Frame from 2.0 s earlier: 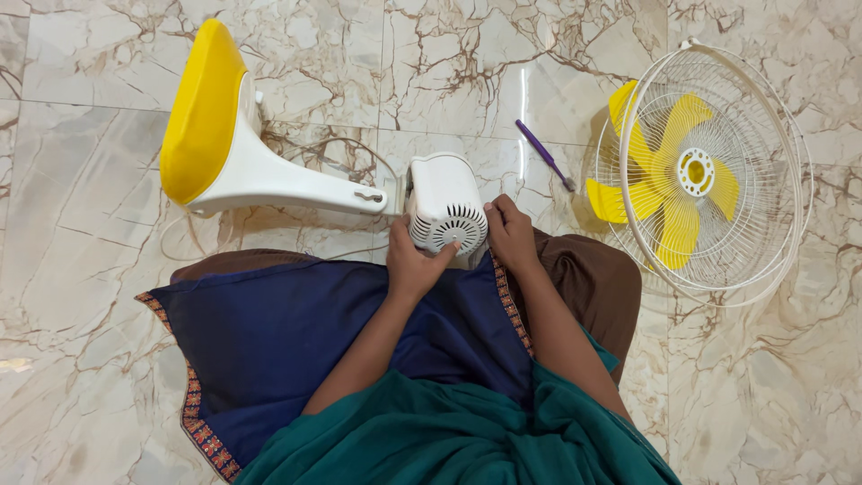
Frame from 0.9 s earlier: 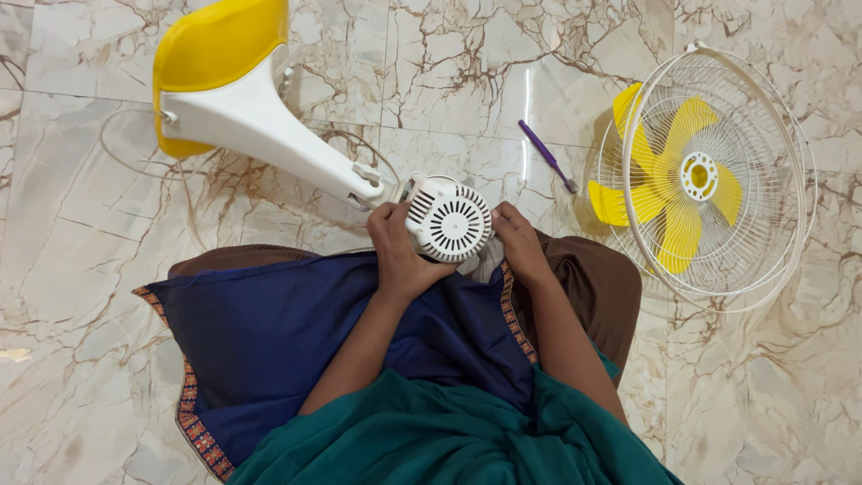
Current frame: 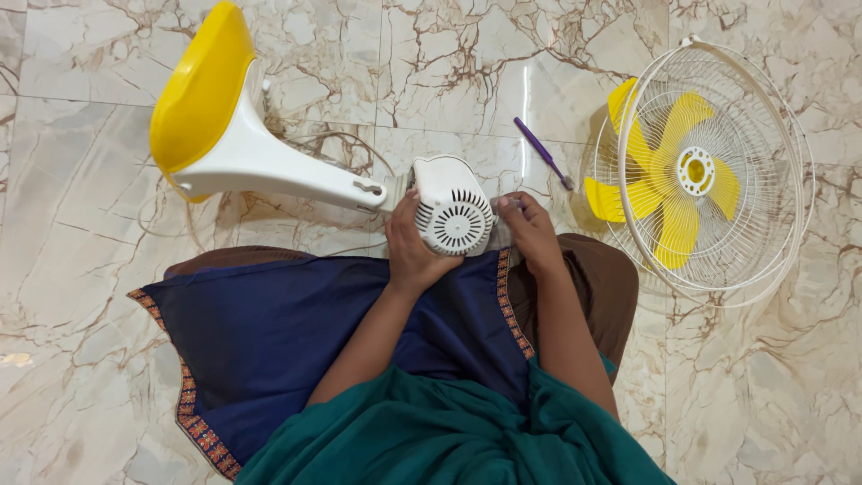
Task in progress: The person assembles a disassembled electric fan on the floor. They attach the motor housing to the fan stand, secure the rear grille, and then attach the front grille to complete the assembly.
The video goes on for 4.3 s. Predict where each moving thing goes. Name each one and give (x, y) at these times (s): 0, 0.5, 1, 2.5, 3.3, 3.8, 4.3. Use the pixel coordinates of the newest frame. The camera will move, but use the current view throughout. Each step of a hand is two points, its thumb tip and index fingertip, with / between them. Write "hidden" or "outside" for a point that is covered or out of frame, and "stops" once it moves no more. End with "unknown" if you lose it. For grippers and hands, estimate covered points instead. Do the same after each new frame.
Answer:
small grey cleaning cloth: (502, 224) (499, 210) (509, 210) (451, 230) (449, 232) (443, 235) (439, 235)
left hand: (462, 249)/(415, 197) (453, 252)/(429, 198) (454, 252)/(429, 199) (461, 241)/(412, 190) (461, 241)/(411, 190) (450, 233)/(410, 192) (445, 231)/(414, 189)
right hand: (502, 200)/(496, 204) (483, 201)/(483, 202) (501, 203)/(509, 195) (468, 240)/(453, 219) (466, 239)/(450, 216) (454, 238)/(439, 215) (453, 229)/(438, 204)

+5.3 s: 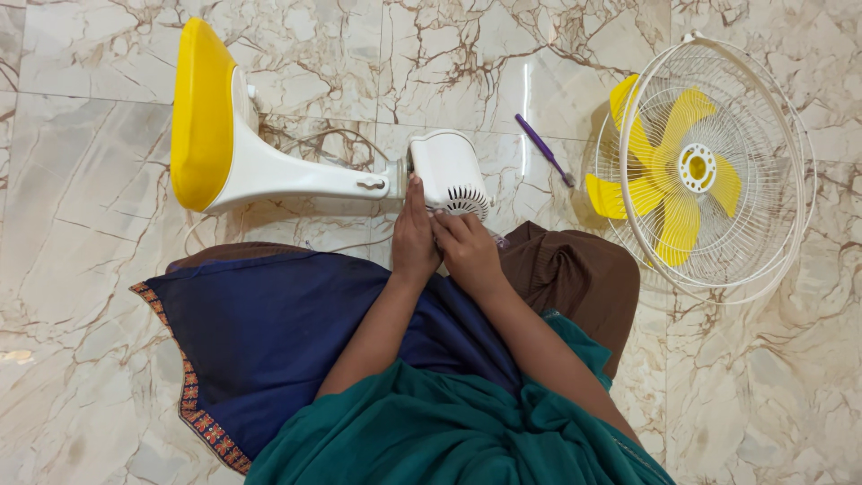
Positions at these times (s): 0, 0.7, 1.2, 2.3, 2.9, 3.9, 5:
white and yellow fan stand with motor housing: (307, 176) (309, 177) (306, 176) (309, 179) (310, 178) (305, 177) (314, 119)
small grey cleaning cloth: (439, 224) (445, 233) hidden (461, 232) (461, 235) hidden hidden
left hand: (434, 218)/(414, 182) (440, 228)/(424, 180) (457, 236)/(439, 182) (431, 230)/(442, 193) (429, 227)/(439, 193) (367, 183)/(351, 173) (395, 169)/(376, 145)
right hand: (444, 238)/(432, 218) (448, 237)/(438, 223) (471, 213)/(459, 186) (462, 234)/(457, 217) (464, 242)/(464, 230) (460, 231)/(476, 218) (450, 226)/(466, 224)

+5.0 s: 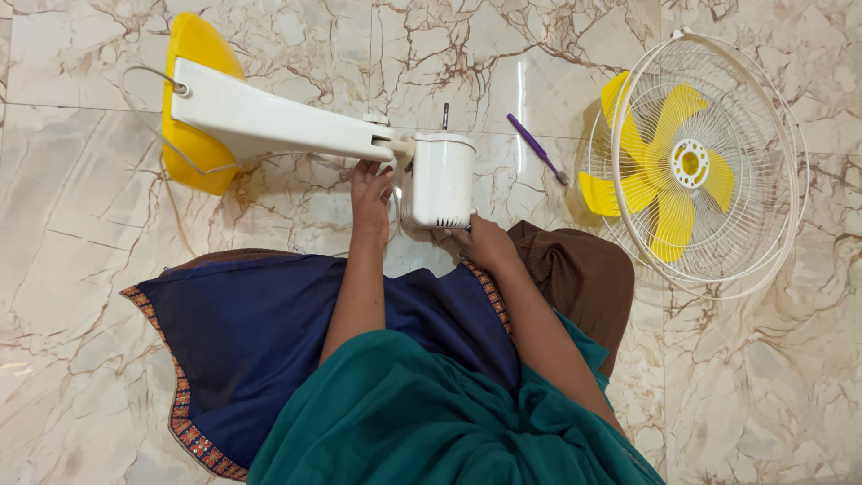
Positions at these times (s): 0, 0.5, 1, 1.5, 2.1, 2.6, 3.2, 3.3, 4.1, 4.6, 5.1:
white and yellow fan stand with motor housing: (307, 128) (307, 120) (306, 121) (299, 135) (288, 135) (288, 135) (289, 138) (292, 138) (286, 136) stops
small grey cleaning cloth: hidden hidden hidden (496, 220) (486, 237) (484, 249) (514, 214) (515, 211) (485, 174) (460, 186) (457, 174)
left hand: (389, 176)/(370, 152) (433, 197)/(399, 175) (438, 200)/(405, 179) (460, 257)/(402, 192) (457, 249)/(400, 190) (461, 242)/(414, 170) (462, 241)/(418, 181) (464, 240)/(430, 191) (462, 242)/(446, 201) (461, 235)/(445, 192) (461, 232)/(445, 190)
right hand: (447, 232)/(463, 229) (444, 235)/(479, 196) (452, 220)/(475, 198) (477, 209)/(492, 203) (478, 211)/(488, 209) (485, 196)/(489, 198) (523, 205)/(542, 183) (521, 199)/(538, 184) (481, 171)/(477, 161) (466, 206)/(459, 172) (461, 191)/(457, 156)

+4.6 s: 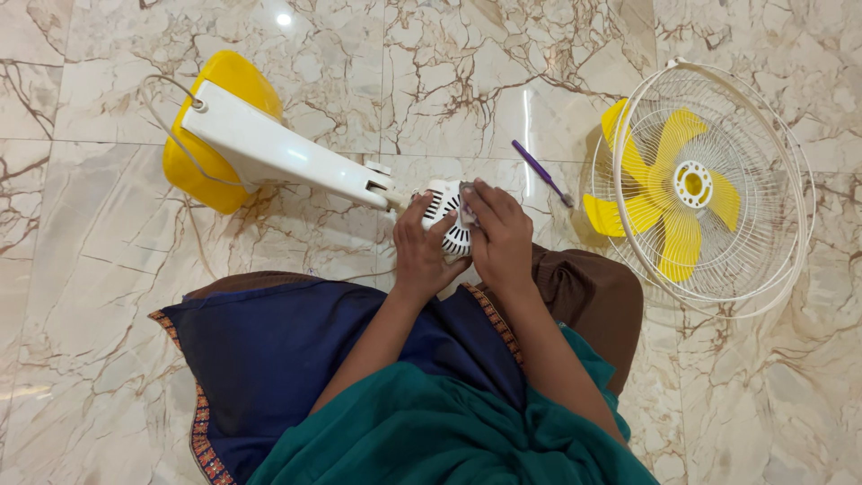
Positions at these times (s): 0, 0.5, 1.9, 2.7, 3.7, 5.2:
small grey cleaning cloth: (467, 203) (464, 193) (467, 201) (479, 192) (507, 208) (498, 218)
right hand: (474, 223)/(465, 191) (468, 209)/(463, 176) (476, 221)/(466, 189) (484, 205)/(476, 177) (491, 202)/(497, 194) (483, 213)/(490, 207)

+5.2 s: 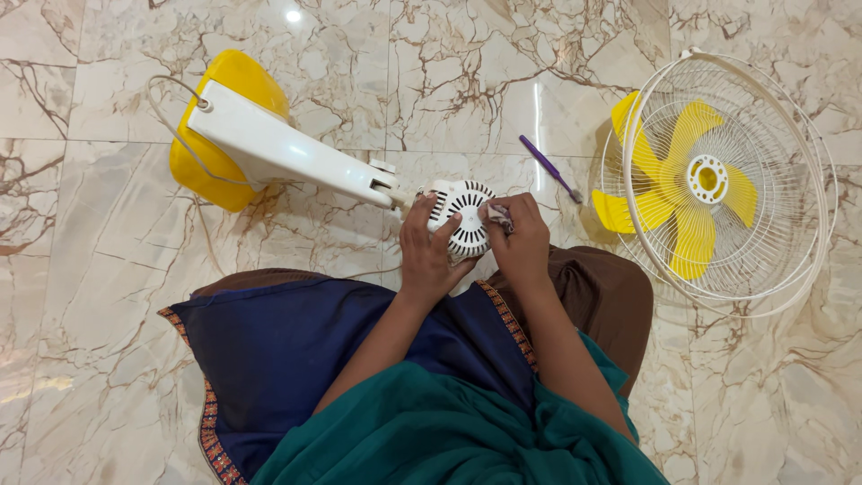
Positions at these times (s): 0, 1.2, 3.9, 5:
small grey cleaning cloth: (500, 216) (517, 212) (482, 218) (497, 219)
right hand: (484, 211)/(492, 204) (505, 199)/(507, 199) (479, 224)/(475, 198) (494, 221)/(487, 198)

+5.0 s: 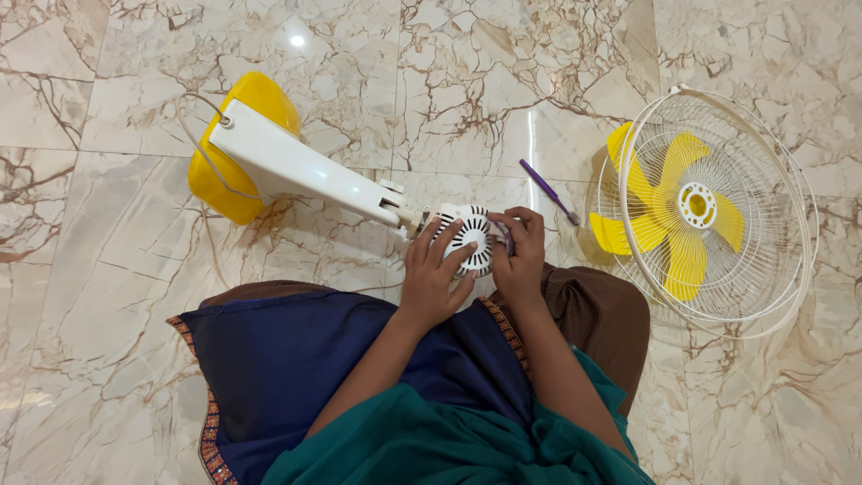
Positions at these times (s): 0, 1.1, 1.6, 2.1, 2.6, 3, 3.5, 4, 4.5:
small grey cleaning cloth: (502, 237) (488, 240) (494, 237) (504, 217) (489, 234) (489, 224) (491, 215) (482, 220) (482, 217)
right hand: (499, 239)/(493, 217) (489, 249)/(484, 220) (497, 247)/(482, 216) (496, 219)/(492, 203) (479, 233)/(481, 214) (478, 219)/(478, 206) (488, 212)/(481, 203) (469, 233)/(466, 215) (473, 211)/(469, 204)

